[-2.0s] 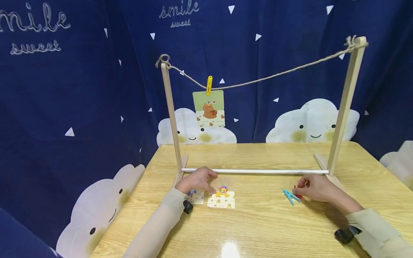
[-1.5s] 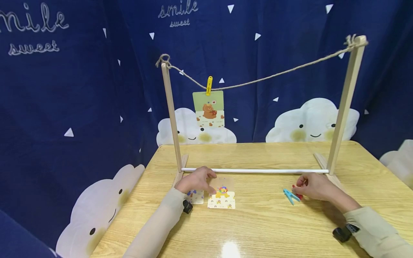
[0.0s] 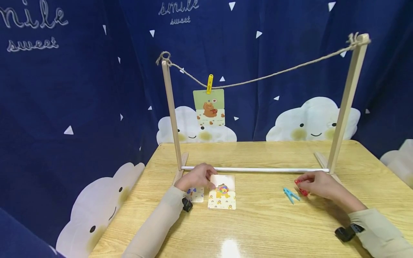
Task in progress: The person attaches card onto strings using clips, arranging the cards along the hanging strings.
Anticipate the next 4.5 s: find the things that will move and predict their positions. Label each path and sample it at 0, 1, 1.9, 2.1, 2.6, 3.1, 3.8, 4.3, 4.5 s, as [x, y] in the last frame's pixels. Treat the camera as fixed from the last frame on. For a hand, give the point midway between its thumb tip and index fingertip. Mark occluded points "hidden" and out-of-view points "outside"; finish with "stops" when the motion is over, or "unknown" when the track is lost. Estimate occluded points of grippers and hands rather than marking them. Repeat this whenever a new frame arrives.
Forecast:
tan lion card: [222, 192] [222, 191] [222, 188] [222, 188] [223, 187] [224, 186] stops
left hand: [219, 180] [218, 176] [218, 172] [217, 171] [218, 170] [218, 169] stops

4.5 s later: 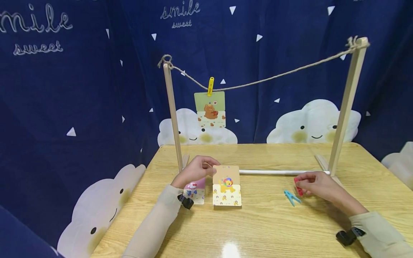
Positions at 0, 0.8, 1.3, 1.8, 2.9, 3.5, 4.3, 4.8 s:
tan lion card: [226, 186] [227, 184] [227, 183] [227, 181] [227, 176] [229, 175] [235, 168] [238, 165]
red clothespin: [299, 187] [297, 186] [297, 185] [297, 182] [301, 177] [299, 176] [298, 171] [294, 169]
left hand: [220, 168] [220, 167] [220, 166] [218, 164] [218, 160] [221, 158] [227, 150] [231, 147]
right hand: [296, 182] [295, 181] [295, 179] [295, 177] [298, 172] [298, 169] [296, 165] [292, 164]

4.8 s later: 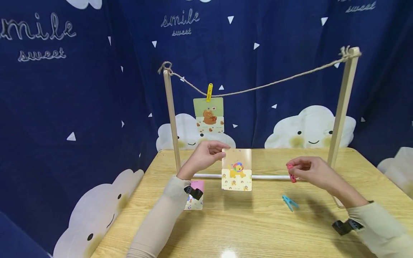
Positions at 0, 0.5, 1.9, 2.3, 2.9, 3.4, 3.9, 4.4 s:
tan lion card: [237, 169] [238, 165] [241, 157] [242, 153] [243, 148] [243, 144] [242, 141] [243, 139]
red clothespin: [291, 173] [288, 170] [283, 163] [282, 161] [279, 158] [276, 155] [273, 149] [269, 141]
left hand: [229, 151] [230, 148] [233, 141] [233, 138] [233, 134] [234, 130] [233, 126] [233, 125]
right hand: [289, 168] [287, 166] [284, 159] [283, 156] [280, 154] [277, 151] [274, 145] [271, 137]

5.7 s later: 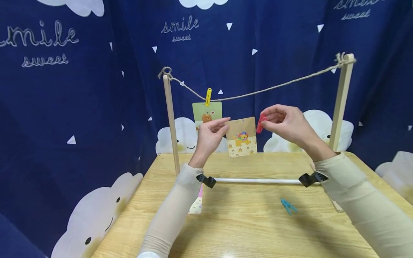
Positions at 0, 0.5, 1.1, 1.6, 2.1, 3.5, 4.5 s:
tan lion card: [241, 137] [243, 132] [242, 129] [243, 127] [243, 127] [244, 125] [246, 121]
red clothespin: [261, 124] [259, 116] [255, 99] [250, 86] [250, 87] [245, 95] [244, 97]
left hand: [231, 122] [231, 117] [232, 114] [232, 112] [232, 112] [235, 111] [237, 106]
right hand: [262, 119] [261, 111] [258, 94] [254, 80] [253, 81] [247, 91] [246, 92]

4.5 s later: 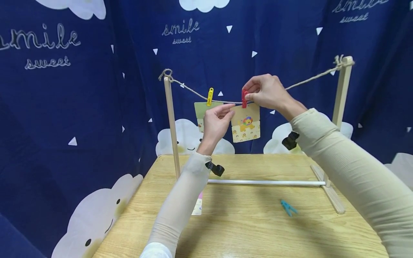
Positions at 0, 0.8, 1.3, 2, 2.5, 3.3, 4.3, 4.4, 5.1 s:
left hand: [237, 108] [235, 108] [229, 108] [226, 119] [221, 134] [208, 151] [200, 176] [198, 177] [195, 186]
right hand: [246, 93] [246, 94] [245, 94] [247, 90] [257, 87] [273, 127] [281, 177] [282, 180] [285, 192]

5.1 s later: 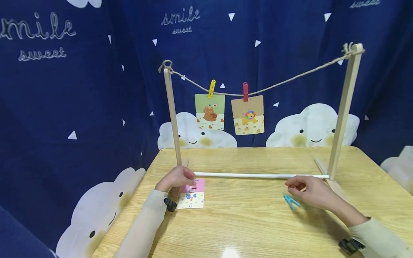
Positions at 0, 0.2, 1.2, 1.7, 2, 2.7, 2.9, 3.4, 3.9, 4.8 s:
pink cartoon card: [192, 194] [192, 194] [192, 196] [192, 197] [191, 197] [192, 197] [192, 197] [193, 196] [198, 195] [207, 191]
blue clothespin: [290, 201] [290, 201] [290, 201] [289, 199] [289, 200] [289, 198] [289, 196] [288, 193] [289, 189] [294, 180]
left hand: [197, 180] [197, 181] [197, 185] [196, 187] [196, 188] [196, 187] [197, 186] [198, 184] [201, 180] [207, 176]
right hand: [288, 187] [290, 188] [295, 199] [292, 203] [295, 204] [296, 202] [296, 200] [293, 195] [293, 188] [297, 180]

